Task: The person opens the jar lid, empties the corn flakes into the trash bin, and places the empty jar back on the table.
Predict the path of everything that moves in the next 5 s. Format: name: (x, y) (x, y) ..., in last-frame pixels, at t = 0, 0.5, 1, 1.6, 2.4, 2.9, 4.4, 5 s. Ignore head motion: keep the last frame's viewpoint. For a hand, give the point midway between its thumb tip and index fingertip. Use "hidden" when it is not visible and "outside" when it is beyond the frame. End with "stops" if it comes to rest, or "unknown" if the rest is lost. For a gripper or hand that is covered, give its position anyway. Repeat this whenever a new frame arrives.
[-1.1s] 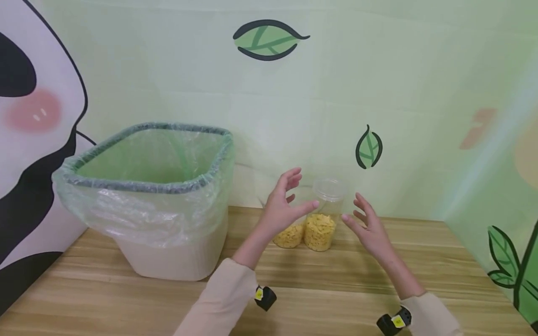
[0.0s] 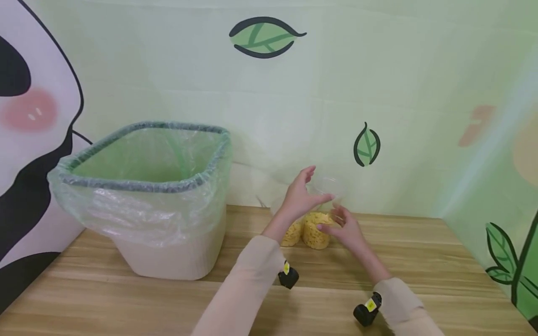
tall clear jar of corn flakes: (319, 217) (320, 217) (325, 215) (331, 218) (334, 229) (337, 241) (340, 258) (338, 253)
clear plastic jar lid: (326, 186) (325, 184) (328, 182) (330, 182) (330, 190) (325, 202) (333, 223) (331, 220)
left hand: (316, 179) (318, 181) (318, 180) (320, 179) (317, 187) (317, 199) (325, 215) (323, 214)
right hand: (319, 210) (316, 210) (319, 209) (322, 212) (326, 219) (327, 233) (331, 248) (328, 243)

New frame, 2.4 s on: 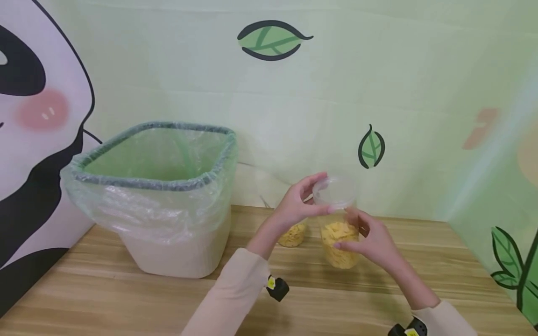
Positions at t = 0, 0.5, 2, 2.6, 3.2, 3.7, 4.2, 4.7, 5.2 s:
tall clear jar of corn flakes: (339, 230) (342, 241) (347, 260) (344, 255) (342, 245) (345, 250) (346, 254) (346, 264) (346, 262)
clear plastic jar lid: (335, 191) (330, 203) (338, 224) (336, 221) (330, 213) (329, 211) (335, 214) (333, 220) (332, 219)
left hand: (322, 188) (322, 199) (330, 216) (328, 215) (324, 207) (321, 206) (323, 209) (322, 215) (322, 215)
right hand: (330, 220) (331, 234) (335, 249) (332, 244) (332, 238) (335, 244) (337, 248) (335, 256) (337, 255)

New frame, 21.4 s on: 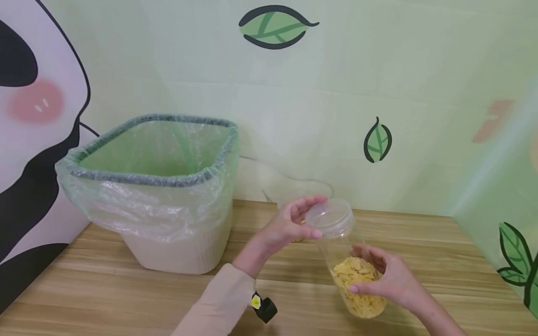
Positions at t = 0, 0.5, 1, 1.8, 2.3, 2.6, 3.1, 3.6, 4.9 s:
tall clear jar of corn flakes: (351, 265) (356, 264) (372, 259) (398, 249) (389, 251) (381, 252) (375, 255) (373, 257) (379, 249)
clear plastic jar lid: (329, 216) (325, 207) (323, 202) (341, 217) (342, 221) (341, 226) (339, 233) (337, 237) (335, 236)
left hand: (316, 212) (314, 206) (311, 201) (329, 211) (331, 216) (330, 220) (328, 228) stops
right hand: (341, 257) (344, 256) (360, 251) (385, 243) (377, 244) (369, 247) (364, 249) (362, 250) (369, 244)

